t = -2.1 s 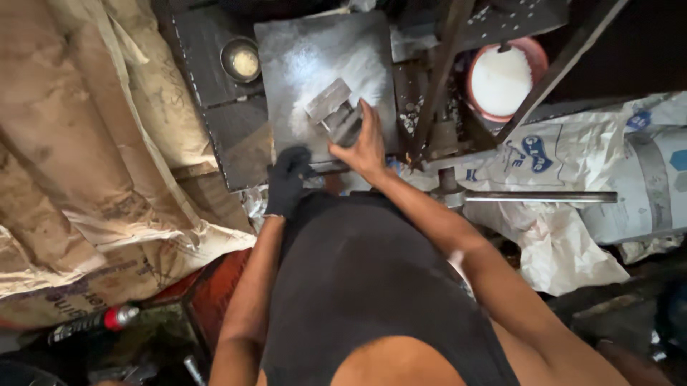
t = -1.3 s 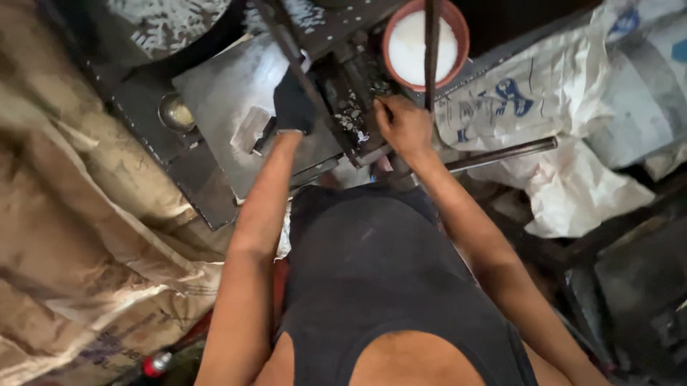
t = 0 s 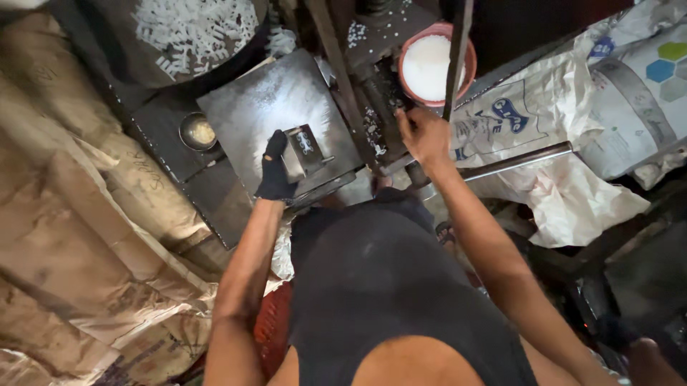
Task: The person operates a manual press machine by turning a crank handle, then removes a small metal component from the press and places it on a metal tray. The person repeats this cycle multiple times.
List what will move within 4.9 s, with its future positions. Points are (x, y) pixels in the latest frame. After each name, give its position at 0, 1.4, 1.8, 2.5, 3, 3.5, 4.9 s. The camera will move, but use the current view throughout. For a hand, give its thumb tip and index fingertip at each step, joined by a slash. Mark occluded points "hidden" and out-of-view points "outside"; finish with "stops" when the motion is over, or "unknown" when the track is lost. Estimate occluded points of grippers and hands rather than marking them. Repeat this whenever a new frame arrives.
small steel mold block: (303, 151) (287, 156) (276, 158) (273, 154) (272, 150) (265, 166) (289, 153)
small white molded plastic part: (305, 142) hidden hidden (302, 159) hidden hidden hidden
left hand: (279, 133)/(287, 126) (296, 173)/(266, 131) (259, 141)/(254, 135) (251, 140)/(251, 136) (289, 182)/(247, 163) (277, 169)/(255, 166) (309, 162)/(296, 152)
right hand: (398, 112)/(410, 124) (381, 150)/(382, 144) (288, 161)/(295, 168) (316, 161)/(314, 165) (251, 77)/(241, 67) (270, 147)/(260, 146) (341, 171)/(337, 159)

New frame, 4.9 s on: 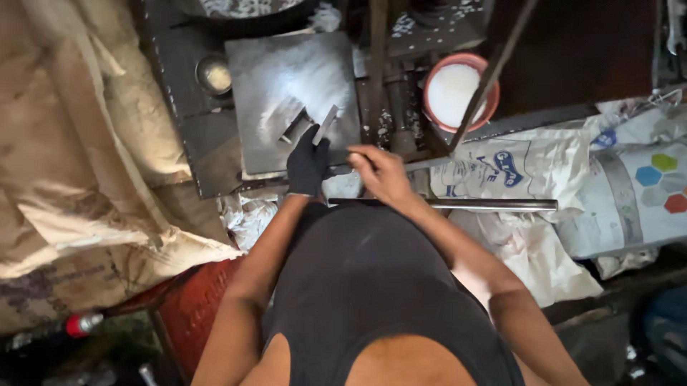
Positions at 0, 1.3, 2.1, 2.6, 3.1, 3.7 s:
small steel mold block: (309, 125) (348, 62) hidden hidden hidden hidden
steel crank handle bar: (432, 203) (432, 203) (432, 203) (432, 203) (396, 212) (415, 214)
left hand: (325, 142)/(315, 128) (348, 87)/(334, 54) (389, 60)/(379, 42) (335, 87)/(342, 86) (323, 142)/(325, 141) (353, 228)/(349, 224)
right hand: (355, 157)/(355, 145) (415, 122)/(419, 119) (418, 120)/(422, 126) (417, 140)/(421, 142) (426, 186)/(428, 183) (557, 202)/(535, 188)

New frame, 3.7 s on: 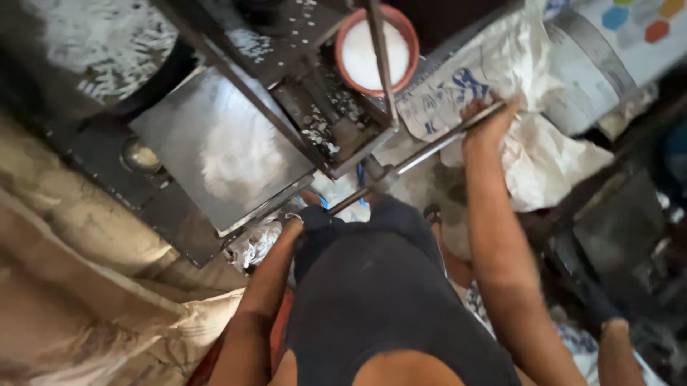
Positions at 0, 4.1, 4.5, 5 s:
steel crank handle bar: (384, 178) (412, 181) stops
left hand: (335, 221)/(331, 218) (339, 137)/(346, 136) (326, 136)/(332, 131) (333, 126)/(337, 125)
right hand: (511, 99)/(485, 93) outside outside outside

